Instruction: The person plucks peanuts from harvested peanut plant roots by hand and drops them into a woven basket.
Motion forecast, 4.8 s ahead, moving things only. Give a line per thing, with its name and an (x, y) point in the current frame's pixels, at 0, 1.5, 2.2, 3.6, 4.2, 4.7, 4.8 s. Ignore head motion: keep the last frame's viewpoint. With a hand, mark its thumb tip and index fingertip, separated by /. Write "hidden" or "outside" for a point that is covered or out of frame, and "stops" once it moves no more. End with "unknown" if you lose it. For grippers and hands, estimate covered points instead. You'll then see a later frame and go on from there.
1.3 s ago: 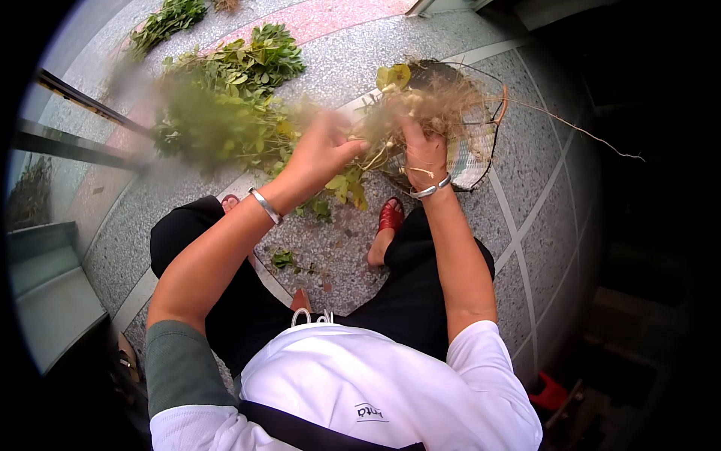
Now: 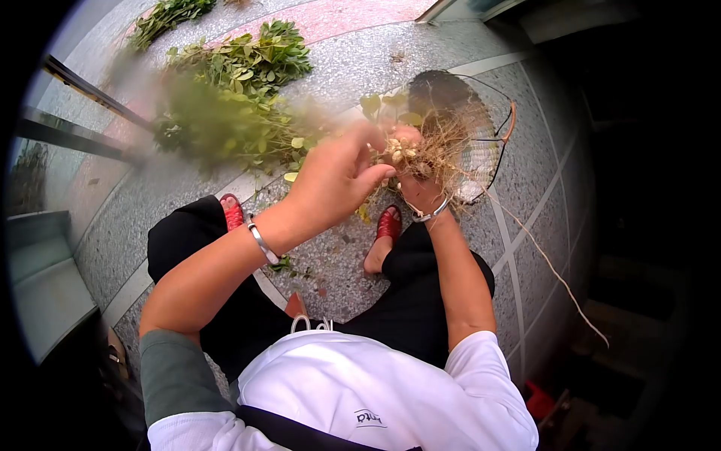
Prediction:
peanut plant with long taproot: (406, 163) (394, 165) (394, 167) (367, 168) (369, 170) (363, 175) (364, 175)
left hand: (387, 170)/(378, 149) (360, 128)/(368, 131) (367, 158)/(360, 150) (369, 159)/(359, 145) (382, 130)/(389, 138) (354, 158)/(355, 147) (360, 157)/(359, 147)
right hand: (388, 155)/(386, 137) (397, 158)/(393, 142) (393, 164)/(394, 150) (368, 158)/(381, 143) (369, 153)/(374, 146) (355, 158)/(359, 155) (359, 157)/(363, 153)

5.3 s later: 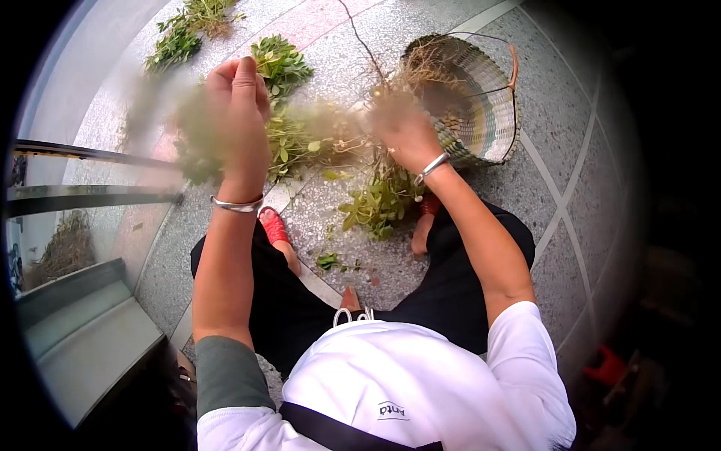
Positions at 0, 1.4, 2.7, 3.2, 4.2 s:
peanut plant with long taproot: (391, 147) (353, 135) (438, 9) outside outside
left hand: (259, 67)/(263, 72) (328, 106)/(334, 121) (279, 99)/(289, 103) (295, 107)/(299, 115) (381, 186)/(375, 167)
right hand: (376, 122)/(388, 116) (386, 101)/(372, 94) outside outside (471, 115)/(460, 109)

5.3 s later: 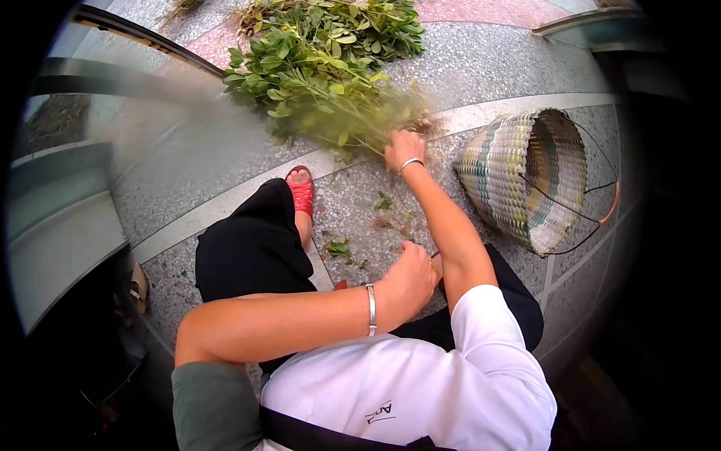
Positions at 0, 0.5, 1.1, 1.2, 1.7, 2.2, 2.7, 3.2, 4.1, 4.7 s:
leafy peanut plant with many pods: (344, 113) (409, 173) (482, 246) (495, 238) (498, 202) (493, 193) (498, 196) (486, 192) (494, 196) (459, 136)
few pale peanut pods: hidden hidden hidden hidden hidden (602, 339) (612, 323) (620, 309) (564, 267) hidden
left hand: (415, 286)/(417, 270) (392, 186)/(435, 140) (496, 216)/(513, 179) (503, 209)/(515, 174) (491, 188)/(521, 157) (486, 175)/(522, 153) (485, 182)/(516, 173) (478, 181)/(503, 165) (487, 183)/(510, 166) (475, 138)/(473, 107)
right hand: (388, 145)/(394, 137) (436, 151)/(444, 162) (636, 320)/(636, 306) (594, 342)/(609, 339) (557, 260)/(566, 257) (607, 338)/(611, 332) (567, 243)/(571, 230) (629, 304)/(622, 300) (564, 248)/(560, 244) (562, 218)/(560, 221)

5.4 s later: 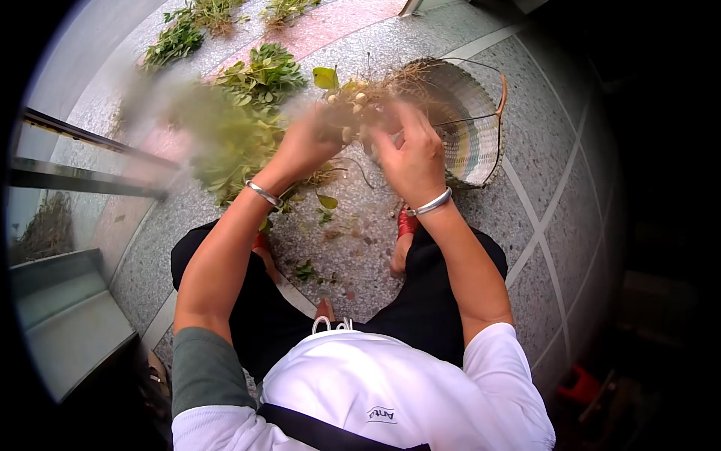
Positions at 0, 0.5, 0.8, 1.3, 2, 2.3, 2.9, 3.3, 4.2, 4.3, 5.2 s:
leafy peanut plant with many pods: (315, 130) (311, 139) (311, 140) (305, 137) (318, 134) (311, 130) (317, 133) (319, 133) (304, 136) (306, 135) (340, 157)
handful of peanut pods: hidden hidden hidden (400, 146) (402, 144) (403, 144) (412, 145) (417, 146) (463, 140) (459, 150) hidden
left hand: (345, 137)/(349, 110) (345, 142)/(344, 113) (348, 140)/(348, 113) (336, 132)/(334, 105) (347, 129)/(356, 112) (337, 137)/(340, 103) (348, 143)/(351, 112) (345, 146)/(348, 115) (328, 135)/(325, 106) (331, 138)/(326, 110) (342, 161)/(350, 146)
right hand: (375, 131)/(388, 118) (378, 134)/(386, 111) (380, 130)/(381, 114) (396, 119)/(391, 120) (361, 145)/(366, 146) (416, 118)/(398, 127) (374, 129)/(379, 135) (410, 111)/(398, 122) (475, 124)/(463, 128) (471, 136)/(459, 135) (397, 122)/(406, 118)

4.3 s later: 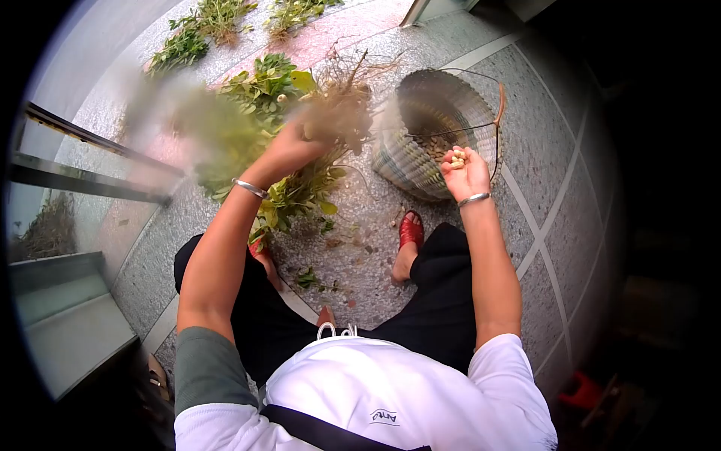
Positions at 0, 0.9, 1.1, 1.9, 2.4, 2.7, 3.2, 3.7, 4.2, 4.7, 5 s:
leafy peanut plant with many pods: (310, 144) (343, 166) (337, 163) (309, 140) (324, 149) (331, 151) (334, 158) (312, 146) (324, 148) (331, 150) (330, 149)
handful of peanut pods: hidden hidden hidden (428, 144) hidden hidden hidden (379, 212) (378, 172) (377, 143) (386, 140)
left hand: (334, 147)/(329, 121) (345, 169)/(352, 156) (347, 169)/(356, 158) (316, 129)/(320, 114) (335, 139)/(341, 125) (342, 146)/(351, 129) (347, 152)/(357, 130) (327, 133)/(331, 127) (333, 134)/(340, 131) (348, 143)/(356, 128) (348, 143)/(357, 126)
right hand: (469, 145)/(458, 144) (397, 132)/(406, 128) (389, 146)/(395, 152) (445, 134)/(431, 135) (417, 126)/(404, 130) (387, 122)/(386, 118) (370, 131)/(378, 120) (370, 177)/(361, 202) (373, 148)/(361, 162) (358, 140)/(370, 138) (363, 137)/(379, 134)

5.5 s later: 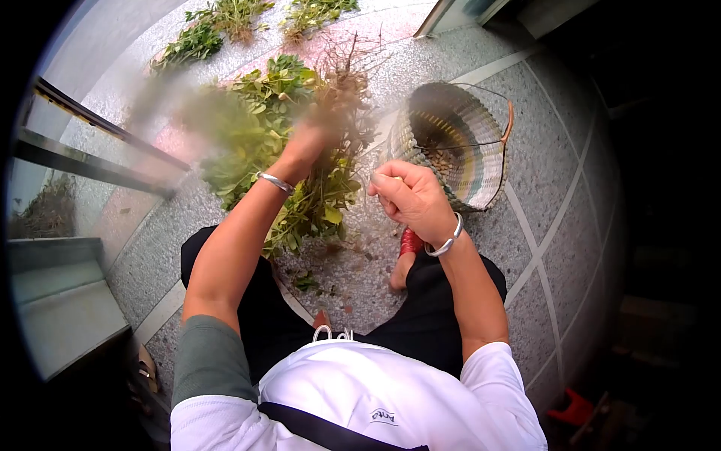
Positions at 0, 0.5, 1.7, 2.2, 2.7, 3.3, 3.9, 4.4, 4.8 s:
leafy peanut plant with many pods: (321, 152) (329, 149) (332, 144) (342, 165) (339, 157) (324, 146) (348, 152) stops
handful of peanut pods: (440, 167) (461, 175) hidden hidden hidden hidden hidden hidden hidden
few pale peanut pods: hidden hidden (431, 163) (407, 150) (445, 169) (469, 182) hidden hidden hidden
left hand: (339, 134)/(344, 131) (335, 126)/(341, 128) (330, 143)/(335, 130) (336, 175)/(355, 153) (347, 152)/(349, 149) (343, 144)/(343, 126) (366, 169)/(351, 126) (375, 166)/(363, 135) (368, 172)/(354, 126)
right hand: (381, 171)/(376, 185) (473, 165)/(467, 168) (434, 161)/(421, 163) (392, 148)/(391, 163) (390, 163)/(400, 192) (473, 164)/(471, 169) (404, 153)/(406, 135) (405, 150)/(405, 147) (407, 155)/(404, 152)

